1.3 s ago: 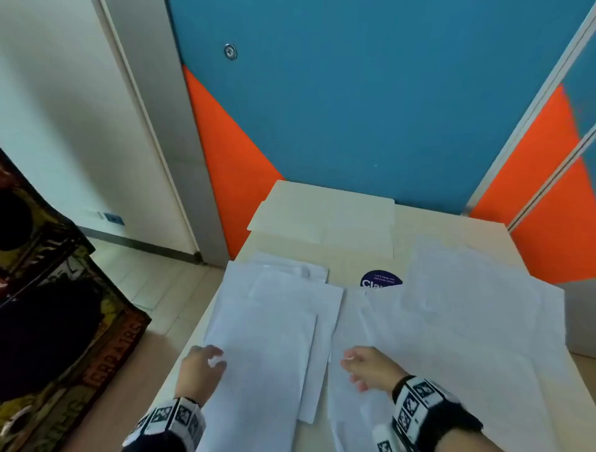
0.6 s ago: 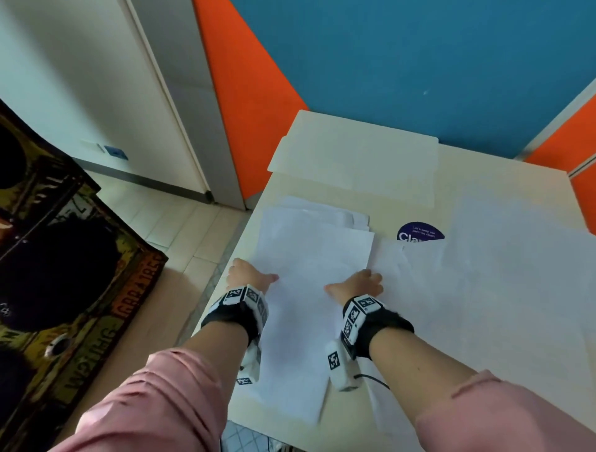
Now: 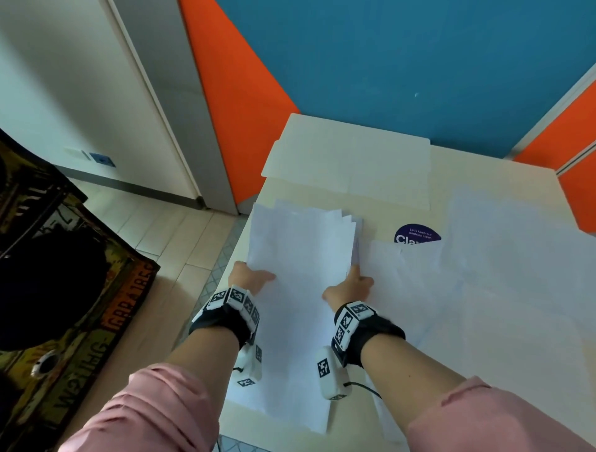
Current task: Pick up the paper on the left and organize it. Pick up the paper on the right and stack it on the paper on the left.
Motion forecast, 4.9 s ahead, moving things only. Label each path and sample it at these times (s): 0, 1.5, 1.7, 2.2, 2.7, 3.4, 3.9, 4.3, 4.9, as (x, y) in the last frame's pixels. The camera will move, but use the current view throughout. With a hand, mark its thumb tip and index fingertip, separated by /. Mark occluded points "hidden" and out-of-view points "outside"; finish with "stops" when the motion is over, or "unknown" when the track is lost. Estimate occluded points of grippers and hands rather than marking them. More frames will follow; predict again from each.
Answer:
stack of white paper: (293, 308) (303, 227) (306, 244) (334, 262) (402, 267) (378, 260) (366, 262) (354, 255) (340, 248)
bunch of loose white sheets: (503, 349) (503, 349) (503, 349) (503, 349) (497, 355) (458, 347) (474, 372) (482, 362) (518, 306)
left hand: (271, 277)/(250, 272) (275, 232)/(268, 217) (279, 261)/(273, 236) (306, 273)/(302, 263) (367, 276)/(353, 276) (352, 275)/(334, 275) (338, 271)/(326, 275) (323, 267)/(312, 270) (306, 260)/(296, 264)
right hand: (331, 296)/(348, 268) (348, 243)/(352, 231) (338, 263)/(347, 246) (390, 263)/(385, 246) (509, 342)/(507, 346) (506, 369)/(558, 384) (567, 402)/(569, 389) (574, 369)/(560, 332) outside

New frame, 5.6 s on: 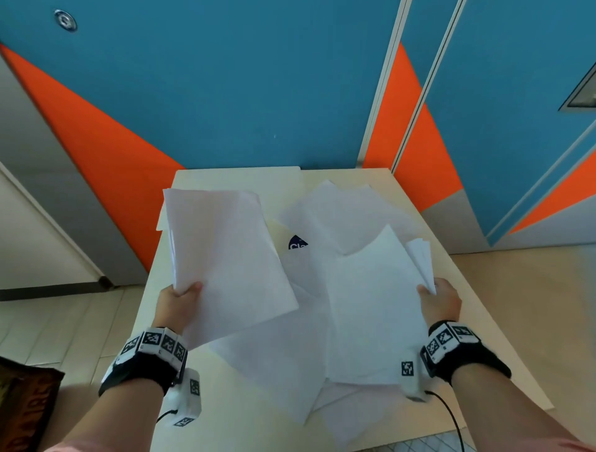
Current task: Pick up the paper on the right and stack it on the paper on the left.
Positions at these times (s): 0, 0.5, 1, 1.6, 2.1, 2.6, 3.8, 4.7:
stack of white paper: (228, 263) (246, 267) (249, 261) (216, 179) (227, 189) (237, 198) (276, 227) (211, 234)
bunch of loose white sheets: (377, 308) (389, 244) (403, 177) (320, 251) (305, 286) (286, 283) hidden hidden
few loose white sheets: (275, 354) (275, 354) (275, 354) (275, 354) (275, 354) (275, 354) (275, 354) (287, 327)
left hand: (200, 283)/(194, 291) (219, 286)/(213, 294) (230, 276)/(226, 281) (235, 282)/(236, 277) unknown
right hand: (422, 288)/(427, 290) (448, 230)/(446, 219) (461, 207)/(464, 215) (374, 269)/(368, 269) (361, 294)/(361, 290) (326, 256)/(324, 244) (309, 236)/(313, 225) (309, 312)/(314, 280)

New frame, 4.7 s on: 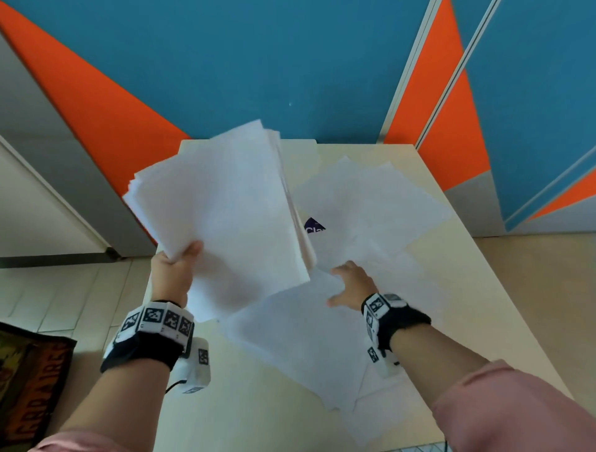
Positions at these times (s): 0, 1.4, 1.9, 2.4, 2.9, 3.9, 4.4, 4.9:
stack of white paper: (223, 219) (219, 252) (195, 262) (210, 268) (261, 282) (249, 330) (187, 315) (202, 307)
few loose white sheets: (312, 336) (372, 312) (354, 316) (407, 233) (253, 321) hidden hidden hidden
few loose white sheets: (382, 405) (382, 405) (382, 405) (382, 405) (382, 405) (337, 318) (316, 334) (335, 209)
left hand: (202, 242)/(197, 245) (199, 275)/(198, 278) (174, 283)/(171, 289) (185, 283)/(181, 285) (226, 292)/(234, 292) (207, 318)/(197, 312) (144, 311)/(137, 311) (160, 306)/(156, 300)
right hand: (327, 305)/(332, 269) (397, 293)/(417, 272) (377, 310)/(384, 308) (396, 247)/(395, 231) (319, 280)/(314, 257) (348, 304)/(353, 314) (343, 319)/(356, 319) (379, 199)/(376, 182)

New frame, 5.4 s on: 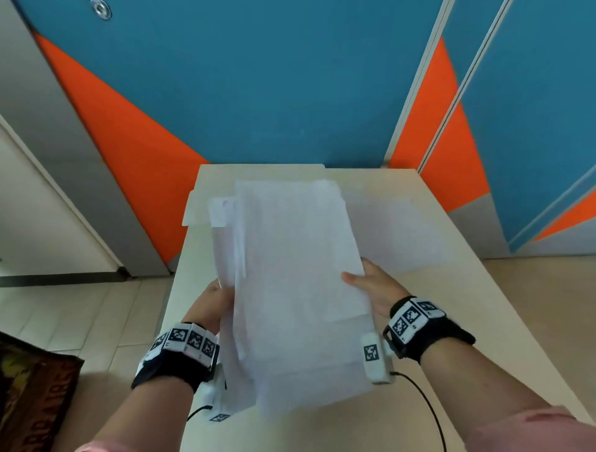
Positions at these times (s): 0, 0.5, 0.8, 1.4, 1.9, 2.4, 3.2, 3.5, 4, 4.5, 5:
stack of white paper: (284, 294) (302, 291) (299, 266) (305, 237) (273, 249) (270, 245) (263, 243) (258, 250) (251, 261) (270, 270) (298, 287)
overlapping white sheets: (396, 231) (396, 231) (397, 222) (404, 239) (393, 258) (397, 268) (381, 259) (372, 251) (369, 265) (358, 156) (318, 275)
left hand: (251, 288)/(254, 286) (271, 285)/(264, 283) (266, 265)/(264, 261) (284, 242)/(286, 235) (254, 253)/(249, 249) (252, 252)/(250, 245) (243, 248)/(242, 243) (237, 256)/(234, 252) (228, 267)/(224, 265) (243, 273)/(237, 267) (263, 287)/(271, 282)
right hand: (334, 268)/(338, 259) (343, 256)/(338, 260) (397, 253)/(392, 243) (406, 274)/(395, 267) (394, 252)/(393, 227) (397, 260)/(392, 238) (372, 245)/(366, 240) (366, 230)/(366, 216) (372, 244)/(374, 229) (384, 135)/(381, 133) (339, 260)/(329, 257)

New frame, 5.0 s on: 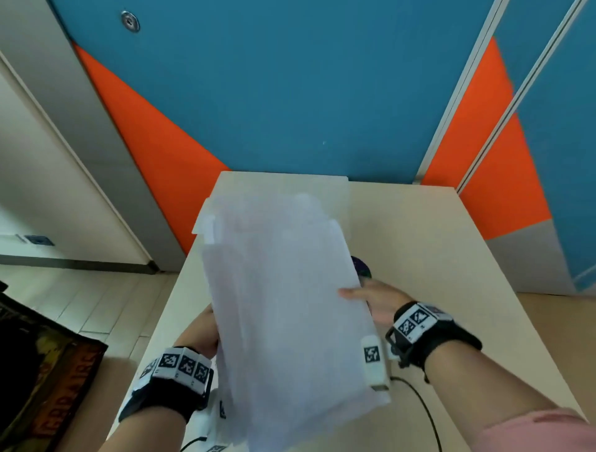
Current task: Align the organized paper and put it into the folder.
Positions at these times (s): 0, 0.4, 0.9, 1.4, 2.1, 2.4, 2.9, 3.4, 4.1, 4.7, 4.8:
stack of white paper: (284, 322) (304, 321) (319, 199) (324, 263) (325, 252) (319, 255) (324, 266) (320, 268) (300, 242) (324, 294) (318, 305)
left hand: (246, 316)/(253, 313) (275, 316)/(270, 303) (273, 243)/(271, 227) (292, 287)/(282, 256) (291, 244)/(268, 221) (286, 237)/(265, 215) (257, 202)/(258, 221) (283, 249)/(275, 234) (252, 246)/(259, 238) (256, 298)/(253, 272) (269, 294)/(264, 271)
right hand: (331, 298)/(327, 287) (350, 305)/(344, 283) (369, 242)/(369, 230) (352, 299)/(362, 276) (408, 195)/(399, 191) (392, 190)/(404, 209) (387, 203)/(388, 218) (359, 247)/(365, 229) (357, 291)/(372, 289) (371, 280)/(379, 266) (369, 288)/(376, 276)

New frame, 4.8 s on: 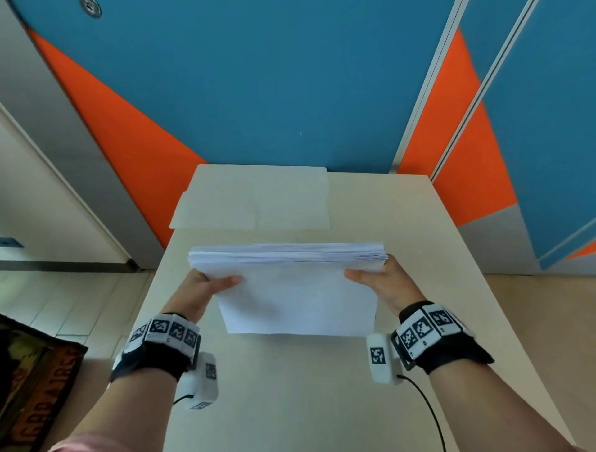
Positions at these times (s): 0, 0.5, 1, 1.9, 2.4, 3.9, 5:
stack of white paper: (294, 291) (301, 277) (302, 271) (302, 273) (310, 233) (304, 261) (322, 237)
left hand: (245, 282)/(241, 261) (244, 262)/(234, 243) (244, 230)/(235, 235) (244, 252)/(248, 246) (233, 256)/(236, 237) (278, 275)/(275, 271) (196, 221)/(169, 224)
right hand: (343, 273)/(349, 261) (352, 254)/(363, 236) (366, 229)/(370, 228) (349, 272)/(361, 237) (362, 253)/(357, 243) (342, 288)/(340, 272) (347, 248)/(347, 244)

